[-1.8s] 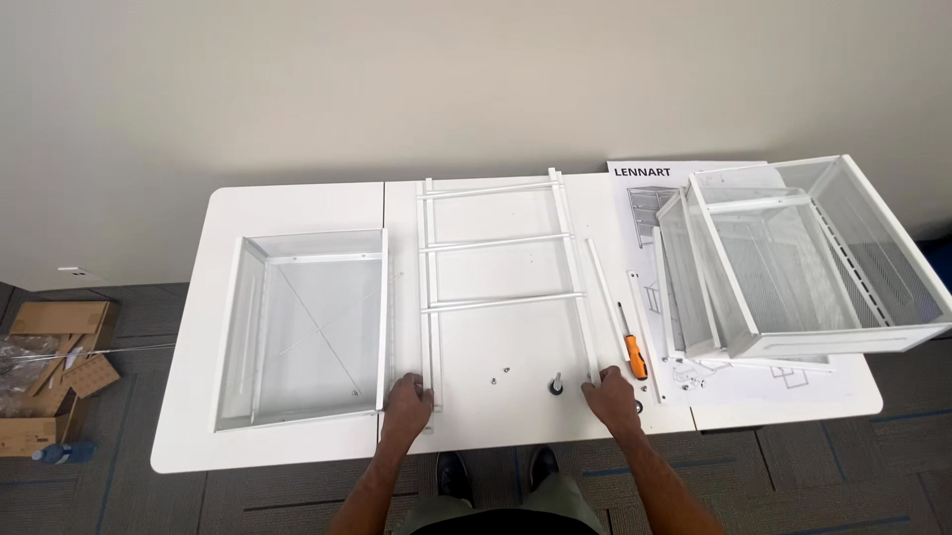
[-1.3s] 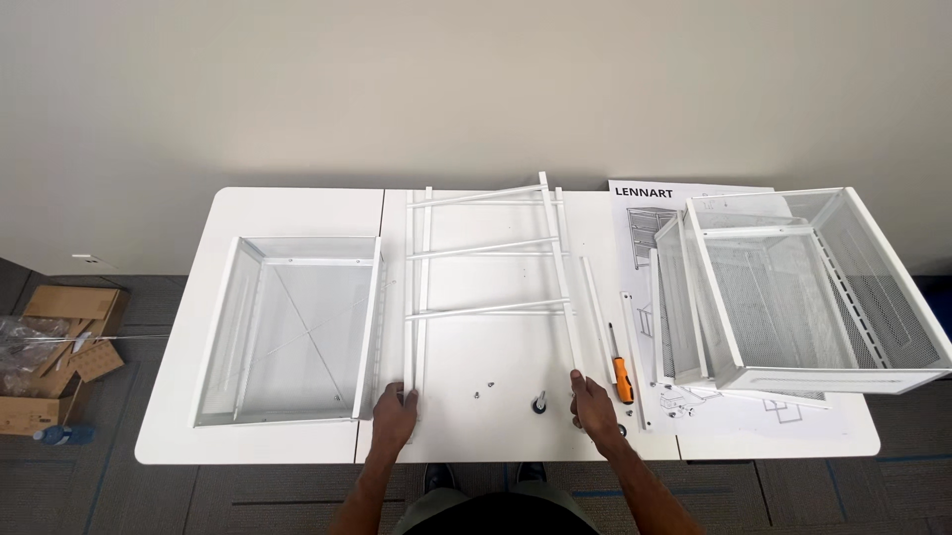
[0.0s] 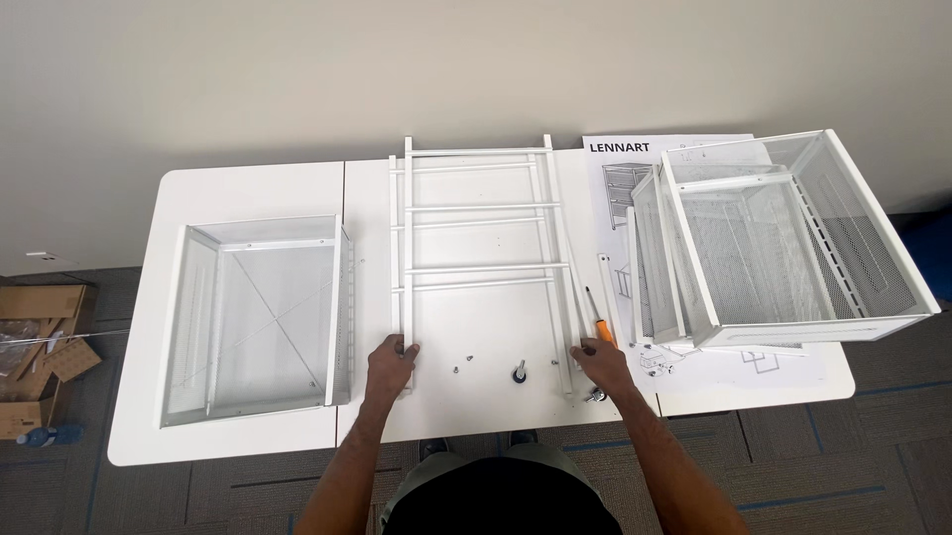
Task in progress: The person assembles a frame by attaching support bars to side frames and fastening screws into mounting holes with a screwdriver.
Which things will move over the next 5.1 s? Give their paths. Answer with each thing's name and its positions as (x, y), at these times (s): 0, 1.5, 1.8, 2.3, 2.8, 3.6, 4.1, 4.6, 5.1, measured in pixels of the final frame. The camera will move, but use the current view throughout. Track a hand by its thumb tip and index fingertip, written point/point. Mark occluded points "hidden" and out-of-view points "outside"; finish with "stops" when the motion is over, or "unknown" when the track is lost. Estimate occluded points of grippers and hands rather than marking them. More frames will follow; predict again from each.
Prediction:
white ladder-like side frame: (483, 208) (466, 156) (470, 191) (484, 220) (468, 200) (474, 211) (465, 198) (480, 198) (490, 201)
white support bar: (573, 275) (573, 275) (573, 275) (573, 275) (573, 275) (581, 278) (507, 365) (462, 405) (445, 408)
left hand: (414, 344)/(404, 340) (386, 311)/(401, 336) (353, 277)/(390, 280) (362, 267)/(386, 297) (389, 285)/(404, 314) (379, 289)/(395, 312) (371, 287)/(390, 300) (376, 290)/(389, 305) (383, 295)/(400, 309)
right hand: (573, 350)/(580, 344) (574, 299)/(580, 285) (580, 288)/(585, 273) (570, 259)/(577, 248) (590, 290)/(593, 280) (592, 318)/(599, 306) (539, 407)/(536, 402) (482, 436)/(480, 432) (474, 438)/(465, 451)

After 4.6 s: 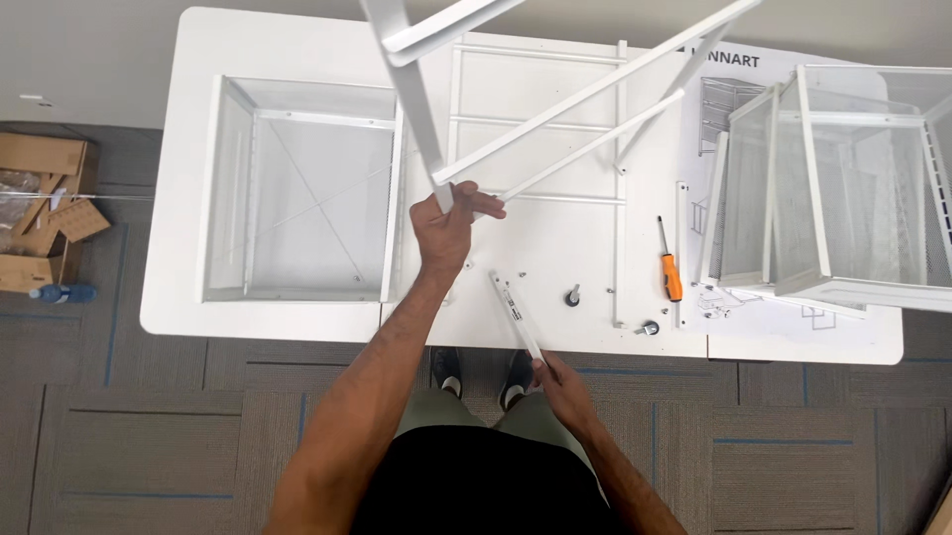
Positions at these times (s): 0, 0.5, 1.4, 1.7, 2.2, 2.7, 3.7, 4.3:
white ladder-like side frame: (595, 89) (610, 99) (541, 76) (555, 79) (633, 105) (609, 42) (666, 97) (657, 98)
white support bar: (519, 321) (501, 323) (482, 311) (480, 309) (485, 303) (488, 273) (476, 273) (476, 273)
left hand: (470, 184)/(481, 204) (480, 190)/(494, 210) (439, 179)/(460, 199) (445, 176)/(464, 198) (483, 179)/(495, 214) (477, 134)/(493, 176) (523, 117)/(530, 136) (539, 144)/(503, 96)
right hand: (535, 354)/(528, 349) (521, 354)/(508, 364) (507, 351)/(495, 361) (504, 349)/(492, 358) (498, 335)/(493, 336) (498, 308)/(506, 296) (614, 303)/(616, 294) (699, 317)/(700, 309)

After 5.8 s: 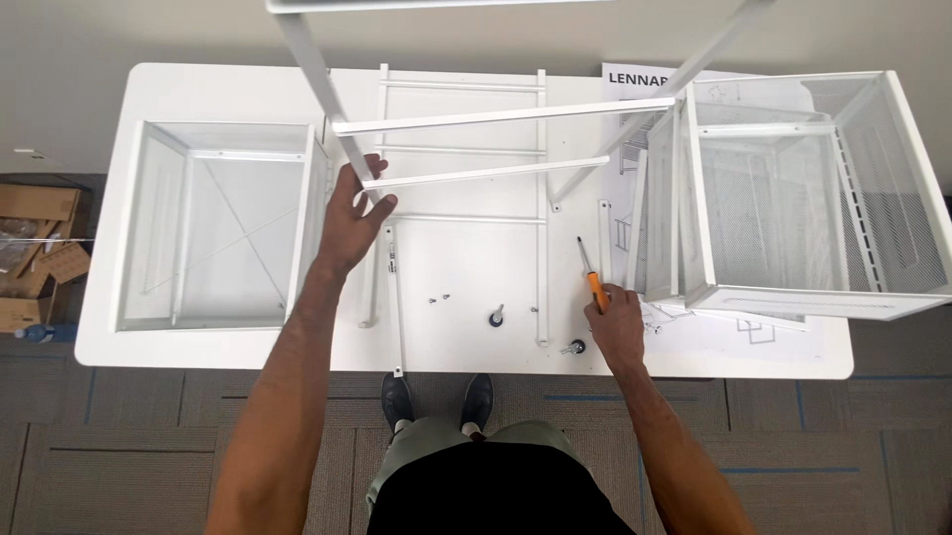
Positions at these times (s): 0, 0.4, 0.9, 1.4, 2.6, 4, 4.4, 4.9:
orange-handled screwdriver: (593, 282) (598, 315) (600, 356) (602, 351) (511, 346) (502, 346) (473, 324) (407, 259)
small metal screw: (534, 309) (534, 309) hidden hidden (463, 305) (461, 305) (419, 281) (369, 237)
left hand: (397, 199)/(376, 158) (378, 240)/(355, 214) (527, 319)/(538, 300) (515, 332)/(533, 311) (458, 303)/(460, 296) (454, 299)/(456, 291) (403, 288)/(413, 280) (391, 270)/(380, 252)
right hand: (593, 306)/(604, 290) (613, 331)/(605, 320) (595, 369)/(602, 358) (599, 362)/(603, 352) (512, 359)/(512, 339) (505, 352)/(503, 345) (479, 340)/(479, 325) (403, 271)/(410, 259)

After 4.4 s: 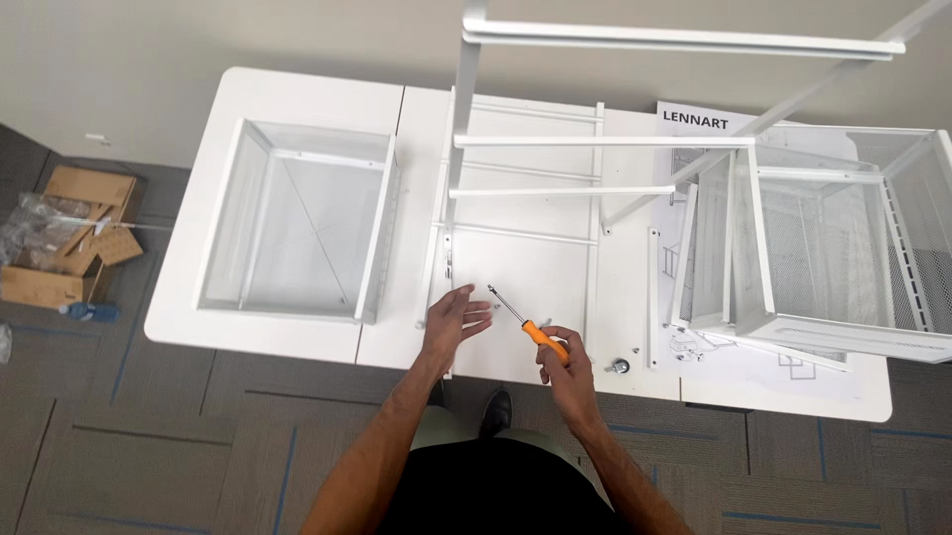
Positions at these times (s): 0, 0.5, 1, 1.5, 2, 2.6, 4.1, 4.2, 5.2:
white support bar: (448, 282) (449, 306) stops
orange-handled screwdriver: (537, 333) (477, 266) (474, 251) (470, 245) (461, 236) stops
small metal screw: (491, 288) (441, 240) (444, 226) (441, 223) (439, 219) hidden hidden hidden hidden
left hand: (468, 294)/(475, 288) (449, 278)/(440, 260) (446, 257)/(443, 223) stops
right hand: (544, 349)/(543, 334) (476, 278)/(480, 267) (474, 258)/(474, 249) (471, 254)/(471, 246) (460, 242)/(465, 234) (453, 239)/(463, 227) (450, 230)/(462, 228) (452, 229)/(459, 222) (454, 234)/(462, 234)

